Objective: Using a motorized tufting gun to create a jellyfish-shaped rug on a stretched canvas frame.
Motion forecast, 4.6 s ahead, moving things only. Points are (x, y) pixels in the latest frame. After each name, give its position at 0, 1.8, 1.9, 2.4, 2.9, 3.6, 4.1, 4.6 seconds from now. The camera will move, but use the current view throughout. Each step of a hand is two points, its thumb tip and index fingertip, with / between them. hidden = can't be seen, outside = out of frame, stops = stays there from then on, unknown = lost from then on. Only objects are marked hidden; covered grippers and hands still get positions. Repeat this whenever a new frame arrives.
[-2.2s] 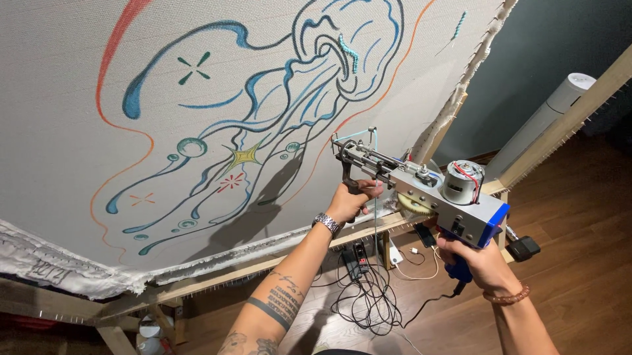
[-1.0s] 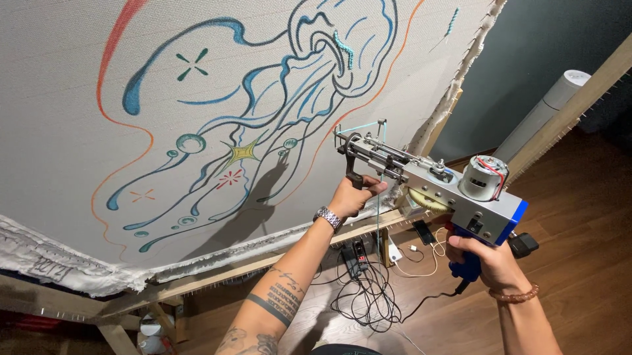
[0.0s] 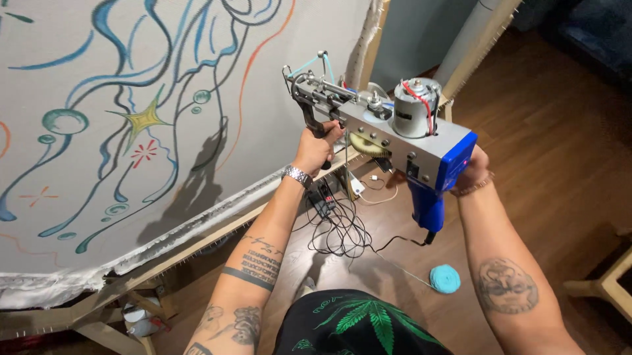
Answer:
silver and blue tufting gun: (395, 138) (355, 125) (351, 124) (351, 102) (360, 81) (372, 99) (373, 87) (365, 87)
long turquoise yarn strand: (347, 173) (468, 95) (484, 99) (299, 140) stops
left hand: (341, 129)/(339, 123) (320, 117)/(318, 123) (318, 117)/(315, 123) (306, 103)/(308, 107) (298, 94)/(299, 95) (297, 96)/(296, 81) (293, 111)/(295, 81) (299, 106)/(304, 113)
right hand: (434, 200)/(399, 165) (523, 72)/(518, 82) (518, 77)/(513, 86) (407, 165)/(391, 146) (374, 125)/(380, 124) (372, 142)/(375, 125) (407, 112)/(372, 109) (419, 110)/(375, 122)

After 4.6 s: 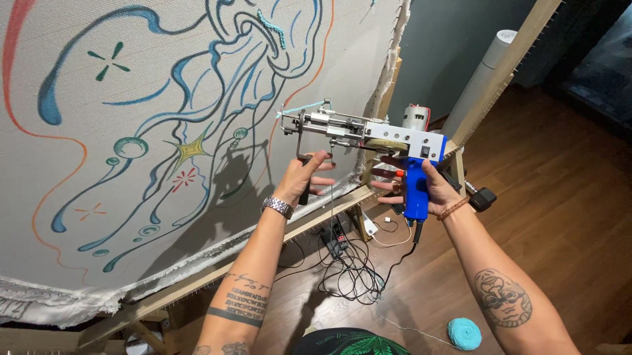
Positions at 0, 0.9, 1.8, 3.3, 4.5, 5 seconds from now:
silver and blue tufting gun: (381, 136) (381, 143) (374, 160) (387, 156) (393, 148) (403, 134)
left hand: (323, 151)/(326, 156) (307, 149)/(334, 166) (307, 157)/(338, 177) (316, 166)/(319, 188) (324, 147)/(314, 169) (329, 126)/(321, 149)
right hand: (431, 158)/(390, 166) (422, 172)/(382, 174) (414, 181)/(381, 182) (401, 190)/(410, 199) (393, 181)/(401, 180) (421, 170)/(413, 172)

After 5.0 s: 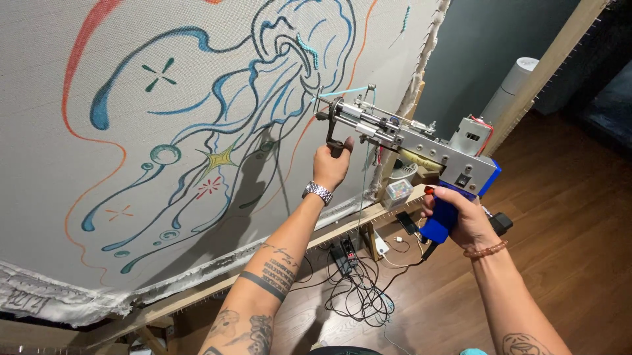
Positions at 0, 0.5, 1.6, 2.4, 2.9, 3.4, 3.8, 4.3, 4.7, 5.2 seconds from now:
silver and blue tufting gun: (425, 151) (418, 150) (413, 152) (396, 153) (397, 153) (395, 152) (390, 148) (378, 156) (375, 158) (366, 154)
left hand: (350, 138)/(341, 161) (349, 140)/(340, 159) (345, 139)/(336, 159) (338, 137)/(331, 157) (338, 137)/(332, 156) (339, 137)/(331, 155) (337, 134)/(330, 153) (329, 130)/(320, 142) (317, 135)/(319, 132) (312, 135)/(316, 130)
right hand: (441, 187)/(432, 189) (419, 187)/(423, 192) (417, 189)/(418, 191) (410, 192)/(428, 198) (409, 191)/(425, 194) (411, 192)/(431, 195) (410, 186)/(427, 185) (400, 176)/(401, 144) (414, 152)/(403, 131) (401, 158)/(397, 135)

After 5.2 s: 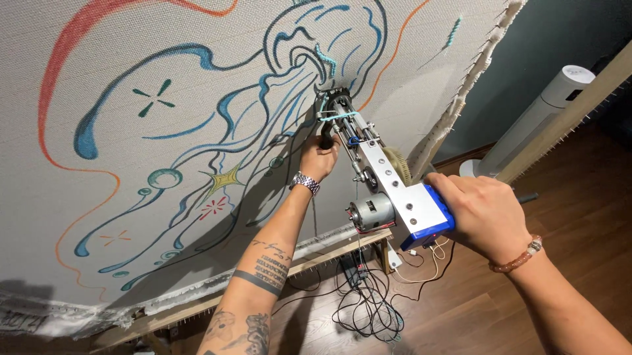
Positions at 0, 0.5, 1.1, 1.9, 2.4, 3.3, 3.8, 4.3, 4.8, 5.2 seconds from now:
silver and blue tufting gun: (390, 181) (388, 181) (385, 184) (376, 186) (377, 189) (385, 178) (390, 169) (398, 165) (402, 165) (424, 178)
left hand: (330, 150)/(335, 144) (330, 141)/(326, 160) (318, 140)/(309, 153) (306, 141)/(293, 140) (308, 137)/(293, 148) (295, 134)/(288, 138) (290, 127)/(285, 130) (294, 111)/(276, 111) (290, 108)/(278, 111) (324, 146)/(311, 154)
right hand: (434, 201)/(432, 174) (429, 213)/(426, 180) (416, 231)/(419, 189) (409, 235)/(411, 196) (408, 240)/(410, 202) (407, 243)/(407, 204) (405, 232)/(406, 211) (402, 226)/(403, 210) (403, 226)/(403, 214) (428, 240)/(435, 217)

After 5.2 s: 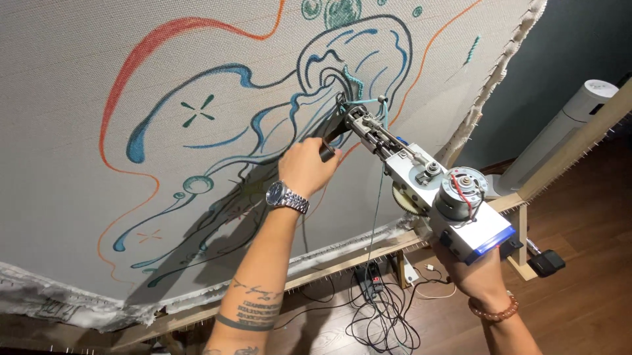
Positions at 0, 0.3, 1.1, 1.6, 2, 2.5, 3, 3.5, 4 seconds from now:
silver and blue tufting gun: (434, 185) (468, 202) (488, 208) (367, 198) (335, 211) (341, 228) (338, 239) stops
short turquoise yarn scrap: hidden hidden (347, 118) (347, 118) (345, 114) (344, 108) (347, 103) (346, 100) (358, 106)
left hand: (337, 153)/(324, 160) (389, 177)/(398, 170) (400, 182)/(410, 191) (299, 209)/(300, 216) (281, 217)/(279, 227) (280, 213)/(278, 222) (262, 241)/(261, 249) (258, 250)/(257, 257) (261, 247)/(261, 255)
right hand: (437, 247)/(445, 224) (472, 264)/(480, 242) (496, 264)/(494, 253) (486, 149)/(421, 140) (350, 130)/(347, 114) (345, 116)/(344, 113) (346, 105)/(350, 104) (346, 105)/(347, 101) (374, 102)/(372, 102)

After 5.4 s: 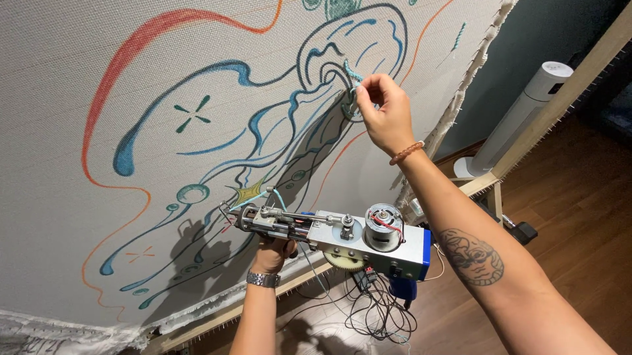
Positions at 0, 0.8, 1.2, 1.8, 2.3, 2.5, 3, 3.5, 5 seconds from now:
silver and blue tufting gun: (346, 241) (347, 241) (352, 232) (440, 207) (466, 201) (467, 202) (469, 203) (476, 213) (485, 214)
short turquoise yarn scrap: (354, 88) (335, 185) hidden hidden hidden hidden hidden hidden hidden
left hand: (267, 251)/(268, 258) (290, 232)/(292, 239) (298, 235)/(300, 240) (361, 215)/(370, 224) (382, 213)/(391, 212) (382, 215)/(393, 212) (387, 196)/(384, 202) (393, 205)/(391, 205) (401, 208)/(400, 219)
right hand: (359, 90)/(358, 90) (353, 176)/(339, 156) (401, 180)/(372, 186) (466, 248)/(461, 243) (489, 245)/(484, 237) (492, 248)/(483, 238) (470, 253)/(476, 250) (484, 260)/(490, 268) (497, 261)/(494, 256)

